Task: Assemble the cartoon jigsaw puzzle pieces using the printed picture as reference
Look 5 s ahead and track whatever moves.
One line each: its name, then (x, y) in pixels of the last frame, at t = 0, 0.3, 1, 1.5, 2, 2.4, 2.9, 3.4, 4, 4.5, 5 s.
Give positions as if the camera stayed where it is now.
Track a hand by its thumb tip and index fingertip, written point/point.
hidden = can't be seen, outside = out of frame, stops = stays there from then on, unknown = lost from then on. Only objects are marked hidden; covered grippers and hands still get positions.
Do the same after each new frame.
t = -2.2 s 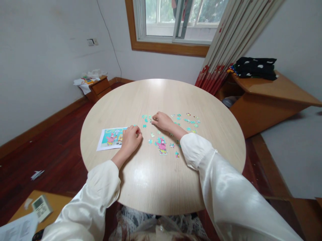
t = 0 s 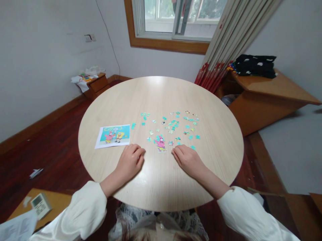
printed cartoon reference picture: (113, 136) (113, 136) (125, 144) stops
left hand: (140, 153)/(144, 153) (124, 156)/(124, 145) (132, 171)/(129, 155) stops

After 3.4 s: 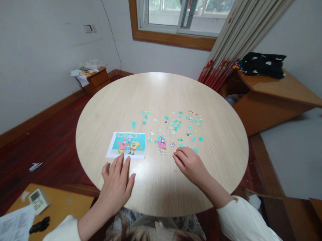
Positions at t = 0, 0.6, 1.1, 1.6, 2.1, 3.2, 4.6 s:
left hand: (130, 172)/(129, 158) (130, 172)/(130, 158) (130, 172)/(130, 158) (130, 172)/(130, 158) (130, 172)/(129, 158) (129, 170)/(128, 158) (152, 133)/(150, 131)
right hand: (175, 155)/(174, 157) (175, 155)/(174, 157) (175, 155)/(173, 157) (175, 155)/(173, 157) (175, 155)/(174, 157) (180, 139)/(177, 141) (170, 128)/(168, 128)

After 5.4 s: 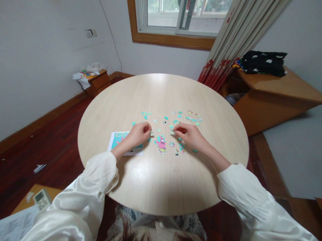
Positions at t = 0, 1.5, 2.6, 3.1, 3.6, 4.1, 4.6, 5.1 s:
pale green puzzle piece: (152, 135) (150, 148) (160, 150) (158, 151) (156, 150) (153, 148) (151, 148) (148, 148)
whitish-green puzzle piece: (172, 133) (162, 151) (162, 153) (160, 153) (159, 151) (170, 140) (177, 137) (174, 133)
left hand: (148, 132)/(150, 133) (146, 146)/(149, 148) (160, 152)/(164, 150) (156, 152)/(157, 145) (156, 152)/(158, 151) (153, 151)/(153, 150) (155, 159)/(152, 160) (158, 164)/(154, 165)
right hand: (175, 131)/(173, 133) (165, 153)/(160, 154) (160, 155)/(164, 153) (162, 154)/(156, 151) (160, 152)/(158, 150) (170, 142)/(167, 141) (179, 137)/(175, 137) (174, 134)/(169, 131)

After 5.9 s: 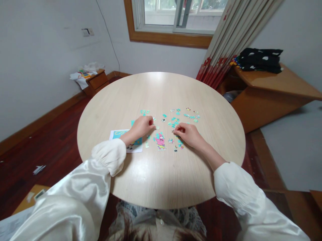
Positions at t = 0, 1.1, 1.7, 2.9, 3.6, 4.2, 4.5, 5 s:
whitish-green puzzle piece: (174, 131) (159, 141) (156, 147) (157, 148) hidden hidden (157, 148) (157, 148)
left hand: (154, 127)/(152, 126) (159, 145)/(159, 142) (156, 151)/(155, 148) (155, 151)/(156, 149) (160, 166)/(161, 154) (160, 165)/(162, 154) (142, 146)/(145, 143) (135, 147)/(140, 146)
right hand: (173, 131)/(175, 133) (159, 139)/(159, 140) (162, 143)/(159, 145) (160, 146)/(158, 149) (163, 142)/(157, 139) (165, 143)/(159, 140) (171, 138)/(166, 135) (166, 148)/(159, 147)

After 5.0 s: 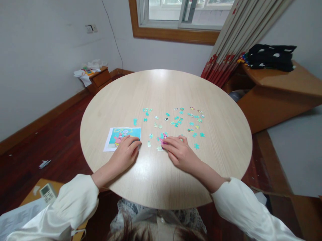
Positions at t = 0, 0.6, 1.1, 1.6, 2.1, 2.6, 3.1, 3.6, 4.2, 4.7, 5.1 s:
left hand: (137, 146)/(142, 144) (150, 141)/(149, 142) (149, 143)/(148, 142) (149, 145)/(151, 143) (145, 145)/(146, 145) (150, 137)/(150, 138) (148, 137)/(151, 137) (149, 136)/(151, 137) (149, 138)/(155, 139) (154, 141)/(155, 144) (152, 141)/(153, 144)
right hand: (169, 148)/(161, 147) (168, 148)/(162, 148) (172, 144)/(165, 143) (173, 142)/(166, 141) (177, 139)/(172, 139) (178, 139)/(173, 139) (183, 137)/(177, 137) stops

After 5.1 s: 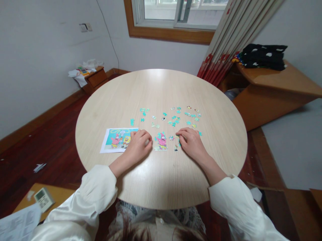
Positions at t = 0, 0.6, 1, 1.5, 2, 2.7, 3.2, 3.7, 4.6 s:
left hand: (150, 141)/(150, 144) (148, 141)/(149, 144) (148, 141)/(149, 144) (148, 141)/(149, 144) (149, 141)/(149, 144) (147, 143)/(148, 145) (140, 139)/(141, 141) (135, 143)/(136, 136) (139, 140)/(137, 144)
right hand: (181, 136)/(175, 136) (182, 135)/(176, 135) (183, 134)/(178, 134) (183, 146)/(179, 147) (185, 146)/(181, 146) (181, 151)/(175, 151) (181, 152)/(176, 150) (181, 150)/(177, 151) (182, 148)/(178, 151)

